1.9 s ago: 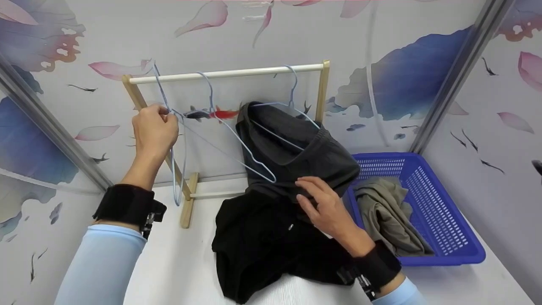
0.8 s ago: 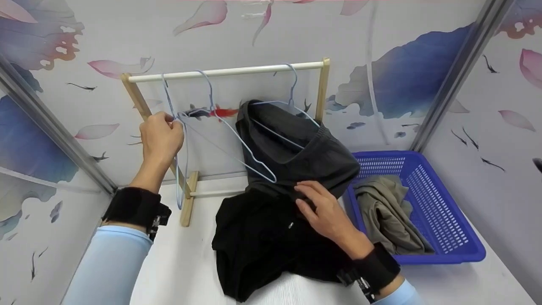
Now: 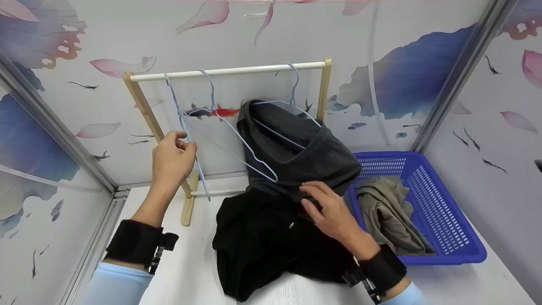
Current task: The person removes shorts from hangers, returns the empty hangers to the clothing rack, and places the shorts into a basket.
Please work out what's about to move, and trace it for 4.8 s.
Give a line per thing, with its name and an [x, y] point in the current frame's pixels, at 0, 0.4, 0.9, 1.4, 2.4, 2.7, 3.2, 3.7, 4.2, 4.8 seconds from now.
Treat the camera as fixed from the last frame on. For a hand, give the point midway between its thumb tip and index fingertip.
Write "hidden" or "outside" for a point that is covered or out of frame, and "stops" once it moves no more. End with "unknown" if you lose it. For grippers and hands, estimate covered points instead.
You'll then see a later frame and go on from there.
left hand: [195, 140] [202, 151] [219, 162] [252, 176] [285, 189] [292, 191] [295, 195] [289, 199] [284, 200] [276, 205]
right hand: [305, 195] [310, 193] [315, 190] [321, 186] [336, 173] [342, 168] [335, 179] [312, 204] [292, 227] [279, 249]

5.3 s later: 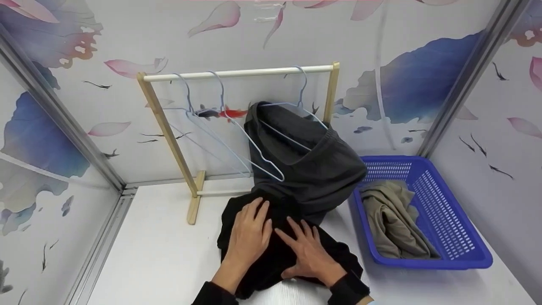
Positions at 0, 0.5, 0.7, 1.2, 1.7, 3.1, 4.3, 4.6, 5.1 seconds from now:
black shorts: [278, 242] [277, 240] [276, 239] [277, 240] [278, 238] [299, 229] [347, 212] [358, 207] [378, 197]
left hand: [274, 209] [270, 211] [266, 212] [260, 213] [255, 212] [258, 215] [269, 216] [274, 216] [282, 219]
right hand: [282, 251] [280, 247] [283, 247] [294, 240] [298, 231] [329, 212] [384, 194] [399, 189] [424, 180]

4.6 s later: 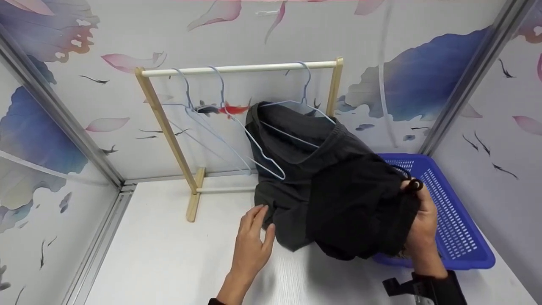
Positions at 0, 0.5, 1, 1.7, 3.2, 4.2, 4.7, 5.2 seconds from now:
black shorts: [362, 208] [382, 198] [400, 195] [417, 204] [422, 204] [407, 204] stops
left hand: [275, 214] [283, 217] [286, 217] [288, 218] stops
right hand: [403, 189] [429, 179] [461, 177] [475, 187] [469, 210] [418, 222] stops

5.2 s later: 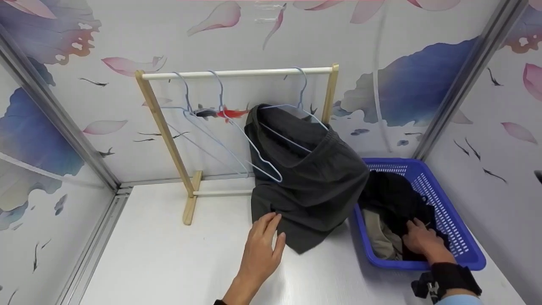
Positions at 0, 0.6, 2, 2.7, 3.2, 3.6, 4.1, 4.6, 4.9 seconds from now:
black shorts: [400, 208] [397, 205] [413, 208] stops
left hand: [286, 222] [286, 222] [294, 221] [299, 221] [302, 218] [302, 217] [302, 215] [304, 213] [304, 211]
right hand: [409, 228] [412, 218] [375, 208] [376, 202] [377, 193] [375, 185] [372, 178] [365, 164] [359, 158]

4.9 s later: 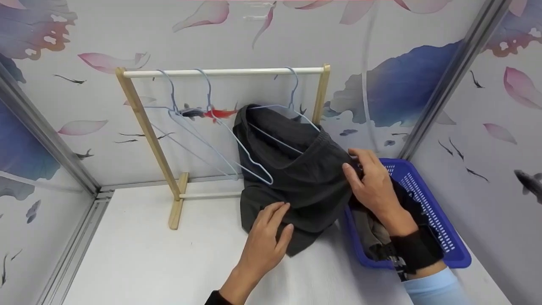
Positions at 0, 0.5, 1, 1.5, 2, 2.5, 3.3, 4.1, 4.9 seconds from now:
light blue wire hanger: [288, 122] [288, 122] [288, 122] [288, 122] [288, 122] [286, 123] [289, 122] [299, 120] [305, 117]
left hand: [296, 213] [293, 209] [289, 205] [290, 197] [294, 195] stops
right hand: [350, 159] [340, 149] [330, 141] [323, 134] [319, 140] [319, 142] [324, 140] [333, 139] [337, 139]

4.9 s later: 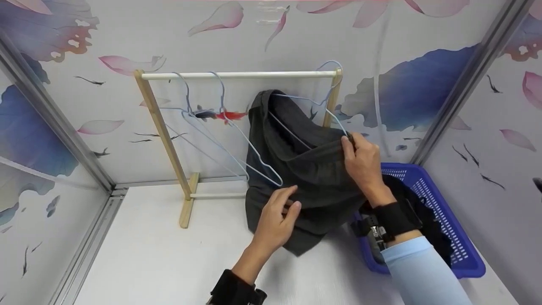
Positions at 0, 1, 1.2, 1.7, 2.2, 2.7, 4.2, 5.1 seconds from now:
dark gray shorts: [305, 173] [304, 175] [305, 177] [304, 185] [304, 190] [304, 197] [299, 213] [295, 220]
light blue wire hanger: [316, 120] [318, 126] [319, 130] [320, 143] [321, 150] [320, 160] [314, 187] [300, 210]
left hand: [303, 194] [299, 195] [297, 195] [294, 195] [290, 195] [285, 197] [272, 213] [268, 215]
right hand: [348, 142] [349, 150] [350, 155] [351, 165] [351, 172] [351, 183] [342, 207] [329, 229]

